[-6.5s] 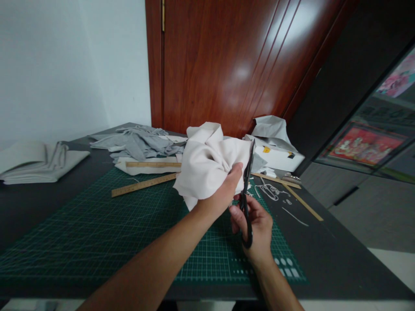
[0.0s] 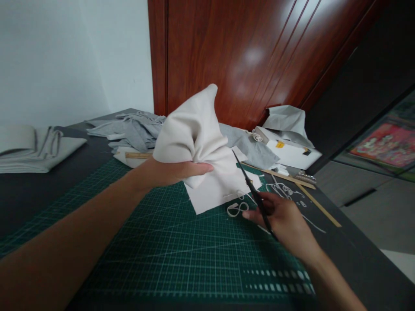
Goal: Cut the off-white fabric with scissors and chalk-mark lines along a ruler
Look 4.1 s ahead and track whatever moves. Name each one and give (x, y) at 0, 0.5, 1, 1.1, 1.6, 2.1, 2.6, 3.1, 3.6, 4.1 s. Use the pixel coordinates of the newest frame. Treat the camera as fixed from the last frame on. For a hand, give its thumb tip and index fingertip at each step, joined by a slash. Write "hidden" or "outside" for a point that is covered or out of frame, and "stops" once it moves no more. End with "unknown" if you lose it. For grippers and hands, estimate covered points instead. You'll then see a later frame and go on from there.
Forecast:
off-white fabric piece: hidden (198, 153) (212, 161) (218, 170) (245, 191) (218, 194) (211, 170) (210, 156) (204, 160) (206, 221)
right hand: (242, 211)/(245, 200) (248, 201)/(249, 196) (241, 170)/(245, 180) (269, 169)/(272, 176) (293, 187)/(273, 169) (244, 210)/(267, 187) (260, 166)/(259, 168) (220, 178)/(221, 177) (259, 184)/(255, 183) (258, 215)/(255, 214)

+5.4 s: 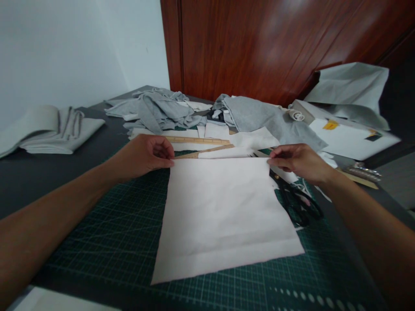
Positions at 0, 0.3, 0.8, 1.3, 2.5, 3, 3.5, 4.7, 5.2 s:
black scissors: (289, 192) (289, 192) (289, 192) (289, 192) (289, 192) (289, 192) (289, 192) (277, 176) (296, 176)
off-white fabric piece: (224, 214) (223, 213) (225, 211) (227, 212) (208, 149) (166, 177) hidden (86, 158) (86, 158)
off-white fabric piece: hidden hidden hidden hidden hidden hidden hidden (301, 198) (319, 160)
left hand: (176, 165)/(171, 160) (175, 163)/(171, 156) (177, 163)/(174, 154) (175, 161)/(171, 150) (159, 131)/(150, 112) unknown
right hand: (264, 161)/(269, 162) (267, 163)/(273, 162) (270, 166)/(274, 165) (282, 171)/(286, 169) (271, 148)/(276, 154) (176, 175)/(166, 178) (248, 191)/(246, 185) (281, 186)/(284, 176) (296, 180)/(301, 172)

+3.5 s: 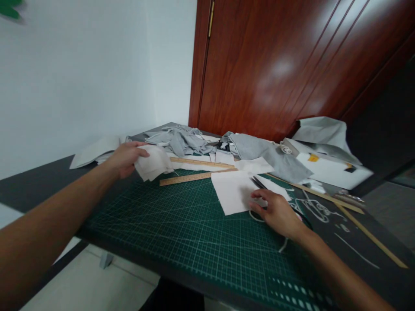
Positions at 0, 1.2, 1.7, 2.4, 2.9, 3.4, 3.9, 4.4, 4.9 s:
black scissors: (261, 185) (275, 194) (291, 196) (299, 203) stops
off-white fabric piece: (237, 190) (273, 184) (277, 167) (227, 139) (233, 147) (235, 136) (245, 155) (236, 236) (236, 225)
right hand: (252, 202)/(250, 198) (279, 203)/(281, 195) (292, 199)/(295, 192) (284, 160)/(285, 161) (223, 177)/(241, 158) (236, 175)/(234, 168) (280, 160)/(271, 161) (272, 290)/(267, 236) (259, 281)/(253, 232)

